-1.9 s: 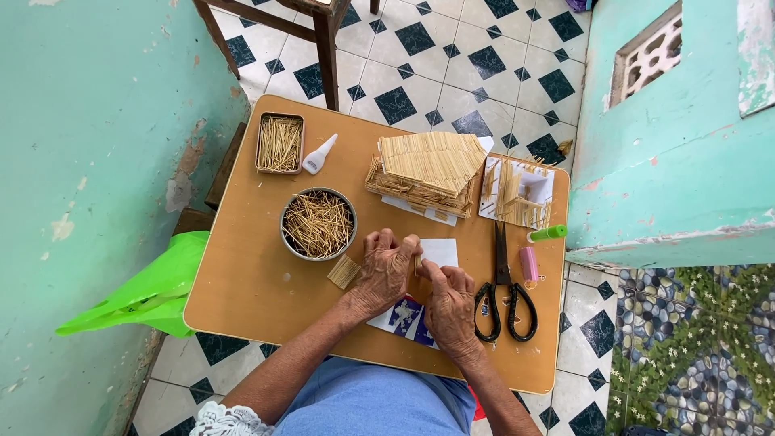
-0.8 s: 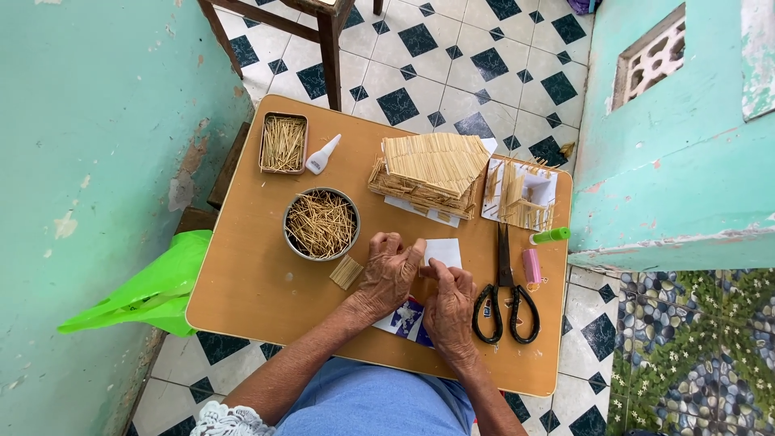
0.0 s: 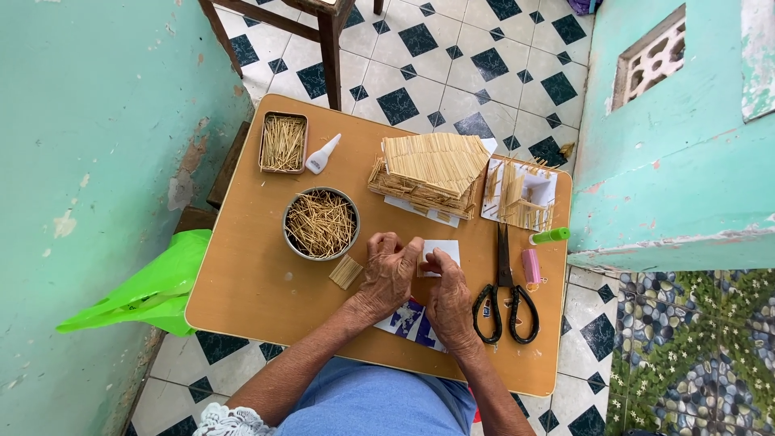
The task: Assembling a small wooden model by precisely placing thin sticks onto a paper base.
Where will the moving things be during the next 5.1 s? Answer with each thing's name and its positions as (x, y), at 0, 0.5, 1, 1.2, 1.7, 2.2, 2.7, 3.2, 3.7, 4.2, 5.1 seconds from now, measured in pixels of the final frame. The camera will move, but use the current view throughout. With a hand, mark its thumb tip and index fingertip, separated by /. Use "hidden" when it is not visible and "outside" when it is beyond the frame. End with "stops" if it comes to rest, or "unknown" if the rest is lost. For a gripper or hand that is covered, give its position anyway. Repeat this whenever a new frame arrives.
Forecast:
left hand: (403, 270)/(421, 244) (407, 270)/(426, 247) (409, 268)/(427, 245) (405, 276)/(424, 264) (327, 233)/(328, 217) (328, 229)/(324, 218) (326, 232)/(322, 218) (321, 232)/(324, 223) (327, 239)/(322, 231) (310, 249)/(285, 213) (322, 244)/(302, 211)
right hand: (439, 285)/(434, 251) (443, 283)/(437, 251) (439, 283)/(432, 253) (439, 277)/(430, 258) (422, 252)/(413, 241) (352, 204)/(346, 187) (350, 207)/(347, 190) (348, 210)/(343, 195) (355, 216)/(340, 200) (335, 232)/(328, 201) (324, 208)/(318, 194)

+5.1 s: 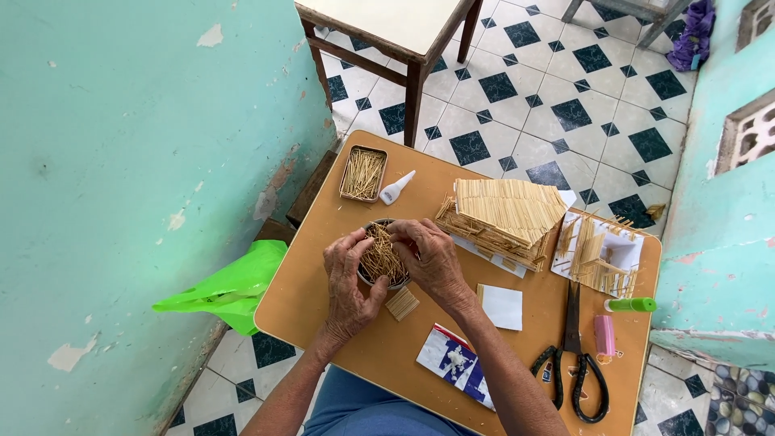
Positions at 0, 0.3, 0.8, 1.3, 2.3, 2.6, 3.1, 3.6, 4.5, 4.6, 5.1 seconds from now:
small bunch of thin wooden sticks: hidden hidden (386, 235) (388, 229) hidden hidden (370, 224) (376, 220) (379, 224) stops
left hand: (387, 275)/(374, 241) (380, 256)/(377, 233) (385, 247)/(386, 236) (403, 247)/(393, 245) (376, 239)/(377, 243) (368, 235)/(371, 235) (367, 222)/(373, 226) (376, 221)/(381, 224) stops
right hand: (393, 240)/(390, 227) (395, 232)/(397, 219) (390, 233)/(392, 223) (389, 231)/(389, 221) (406, 224)/(397, 214) (402, 249)/(389, 222) (412, 250)/(402, 222) (396, 266)/(400, 227) (408, 257)/(406, 225) (407, 254)/(405, 223) (402, 239)/(398, 227)

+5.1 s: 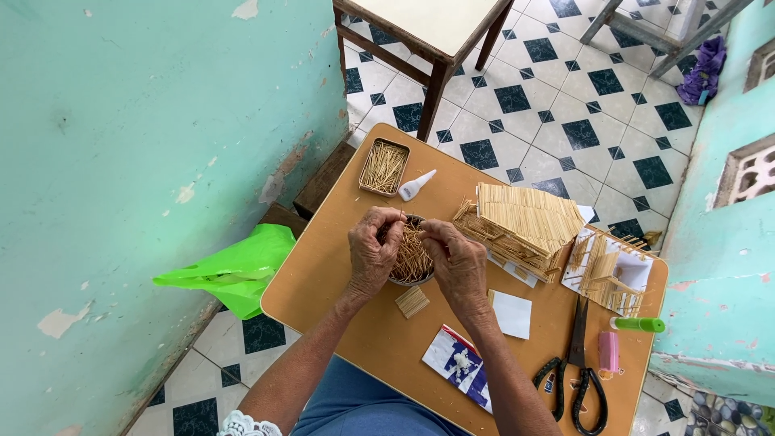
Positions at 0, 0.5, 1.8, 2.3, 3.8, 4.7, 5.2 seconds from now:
small bunch of thin wooden sticks: (403, 219) (406, 220) (438, 231) (437, 234) (438, 241) stops
left hand: (401, 217)/(406, 220) (402, 218)/(405, 219) (441, 239)/(437, 236) (439, 244)/(436, 240) (444, 252)/(441, 247) (439, 251)/(439, 247) (434, 245)/(432, 244)
right hand: (423, 236)/(421, 224) (431, 227)/(429, 221) (445, 218)/(451, 198) (441, 219)/(449, 199) (460, 226)/(467, 198) (440, 240)/(450, 207) (470, 238)/(474, 223)

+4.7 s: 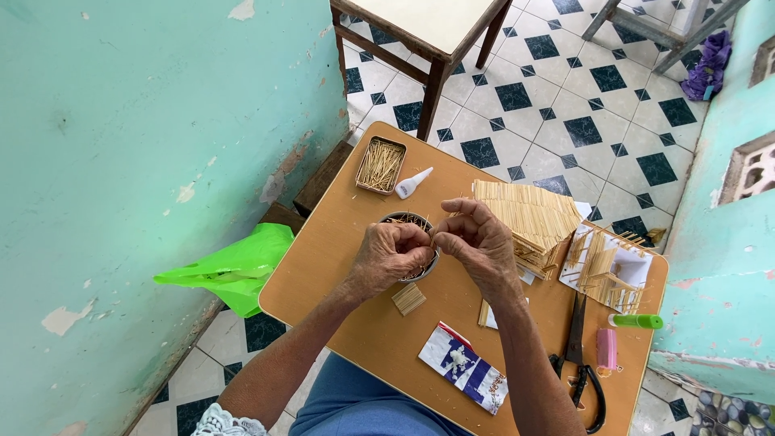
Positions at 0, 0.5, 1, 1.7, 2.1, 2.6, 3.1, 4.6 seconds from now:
thin wooden stick: (466, 257) (466, 257) (463, 257) (460, 258) (449, 248) (448, 245) (452, 247) (467, 269)
small bunch of thin wooden sticks: (431, 239) (427, 235) (412, 242) (425, 248) (449, 260) (451, 255) (453, 256) (465, 279)
left hand: (434, 247)/(434, 243) (428, 241)/(427, 240) (420, 243)/(417, 241) (430, 252)/(427, 252) (454, 254)/(453, 257) (456, 255)/(454, 258) (456, 254)/(455, 256) (466, 275)/(462, 275)
right hand: (433, 236)/(444, 203) (465, 234)/(469, 219) (476, 282)/(465, 261) (483, 266)/(487, 246) (475, 268)/(480, 243) (457, 264)/(483, 236) (457, 270)/(491, 239) (640, 344)/(673, 349)

